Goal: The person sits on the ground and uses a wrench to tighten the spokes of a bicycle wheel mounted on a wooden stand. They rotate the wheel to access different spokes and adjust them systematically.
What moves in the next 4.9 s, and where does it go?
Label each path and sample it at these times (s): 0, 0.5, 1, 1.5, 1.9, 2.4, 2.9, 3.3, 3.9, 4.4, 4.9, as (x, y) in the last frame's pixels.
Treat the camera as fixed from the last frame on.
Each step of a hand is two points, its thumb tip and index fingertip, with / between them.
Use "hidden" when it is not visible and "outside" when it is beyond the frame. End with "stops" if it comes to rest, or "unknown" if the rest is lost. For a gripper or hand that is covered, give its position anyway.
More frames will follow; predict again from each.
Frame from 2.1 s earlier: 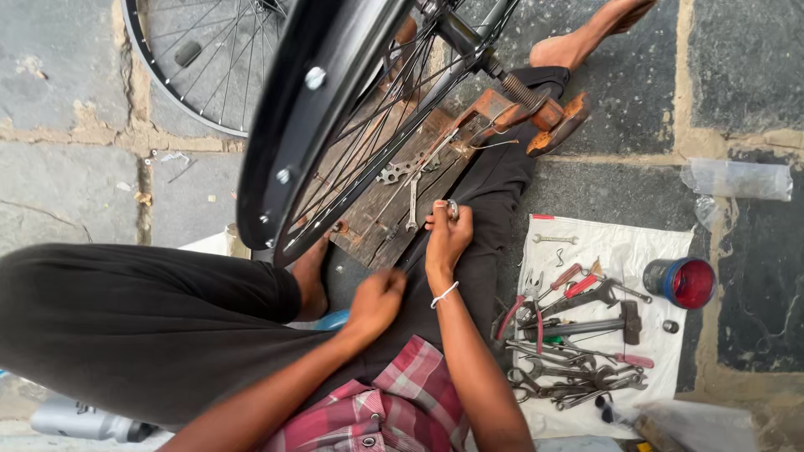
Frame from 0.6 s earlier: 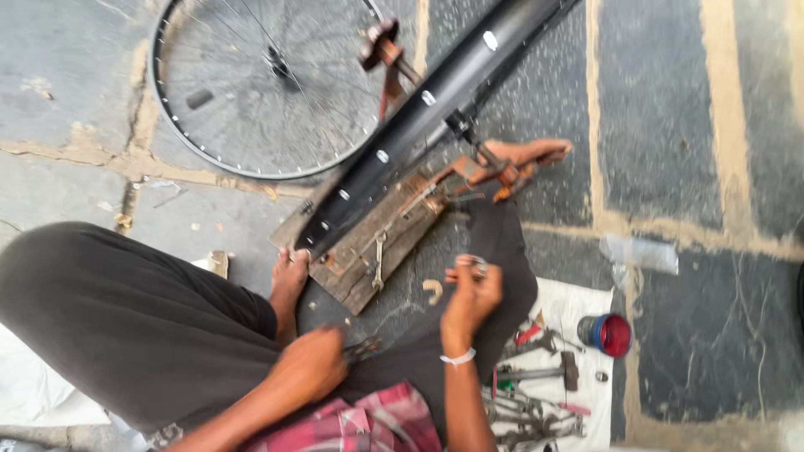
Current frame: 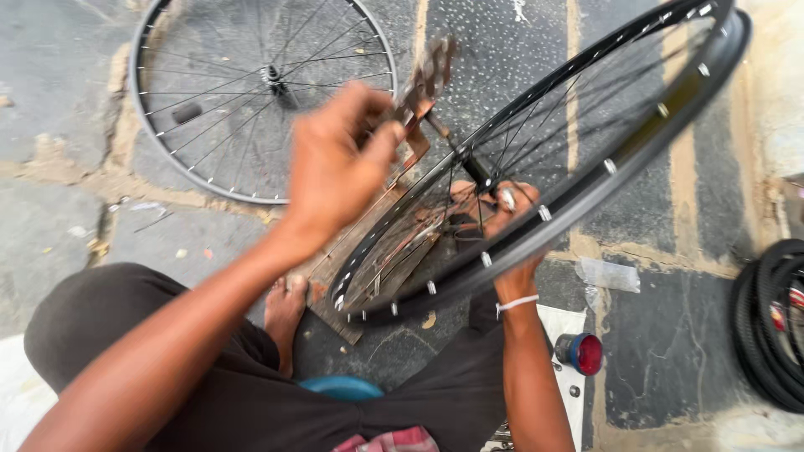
black bicycle wheel: (475, 169) (488, 178) (493, 181) (495, 179) (492, 180) (480, 154) (501, 169) (503, 167) (503, 172) (505, 172) (486, 165)
flat multi-hole wrench: (421, 88) (441, 146) (446, 163) (451, 165) (449, 167) (430, 113) (445, 158) (432, 147) (448, 164) (449, 158) (420, 167)
small round silver spoke key: (506, 198) (514, 219) (514, 216) (510, 212) (508, 214) (584, 186) hidden hidden hidden hidden hidden
left hand: (398, 121)/(395, 108) (423, 195)/(424, 172) (417, 198)/(424, 185) (434, 183)/(440, 172) (432, 174)/(443, 164) (434, 150)/(423, 141) (446, 175)/(427, 164) (412, 191)/(416, 174) (445, 182)/(454, 158) (451, 174)/(454, 154) (399, 183)/(405, 174)
right hand: (504, 194)/(502, 194) (508, 212)/(514, 210) (508, 208)/(514, 213) (506, 209)/(511, 211) (497, 208)/(507, 212) (578, 182)/(602, 149) (380, 322)/(382, 300) (381, 328)/(381, 310) (379, 329)/(381, 321) (378, 328)/(382, 319) (514, 278)/(485, 265)

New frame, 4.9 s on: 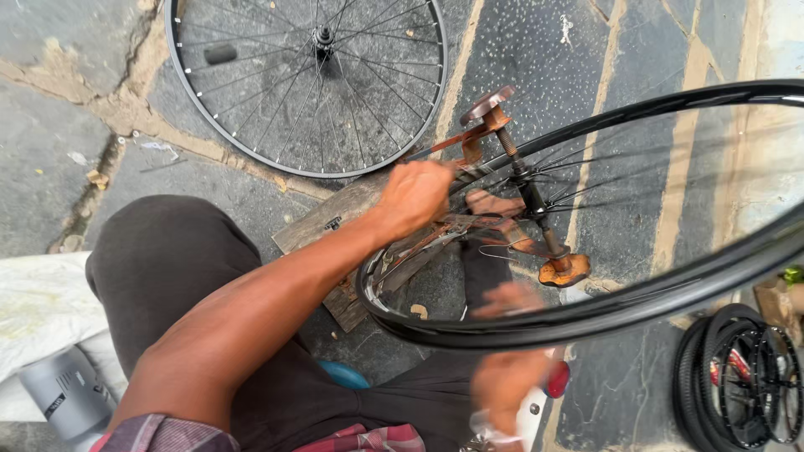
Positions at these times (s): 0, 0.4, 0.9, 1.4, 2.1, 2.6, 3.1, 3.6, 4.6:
black bicycle wheel: (530, 195) (545, 185) (482, 160) (490, 167) (536, 190) (489, 176) (490, 167) (485, 163) (469, 172)
flat multi-hole wrench: (460, 180) (368, 118) hidden hidden hidden hidden hidden hidden hidden
small round silver spoke key: hidden hidden (390, 342) (389, 334) (388, 316) (388, 303) (391, 257) (375, 245) (363, 278)
left hand: (429, 188)/(436, 179) (346, 134)/(344, 131) (425, 95)/(432, 81) (486, 146)/(485, 136) (458, 173)/(471, 138) (456, 189)/(491, 135) (469, 145)/(490, 130) (387, 139)/(387, 128) (354, 203)/(331, 205)
right hand: (540, 319)/(510, 297) (480, 296)/(485, 273) (378, 343)/(387, 341) (382, 337)/(386, 337) (525, 249)/(517, 229) (378, 308)/(388, 306) (382, 245)/(387, 267) (367, 232)/(371, 259) (353, 290)/(362, 283)

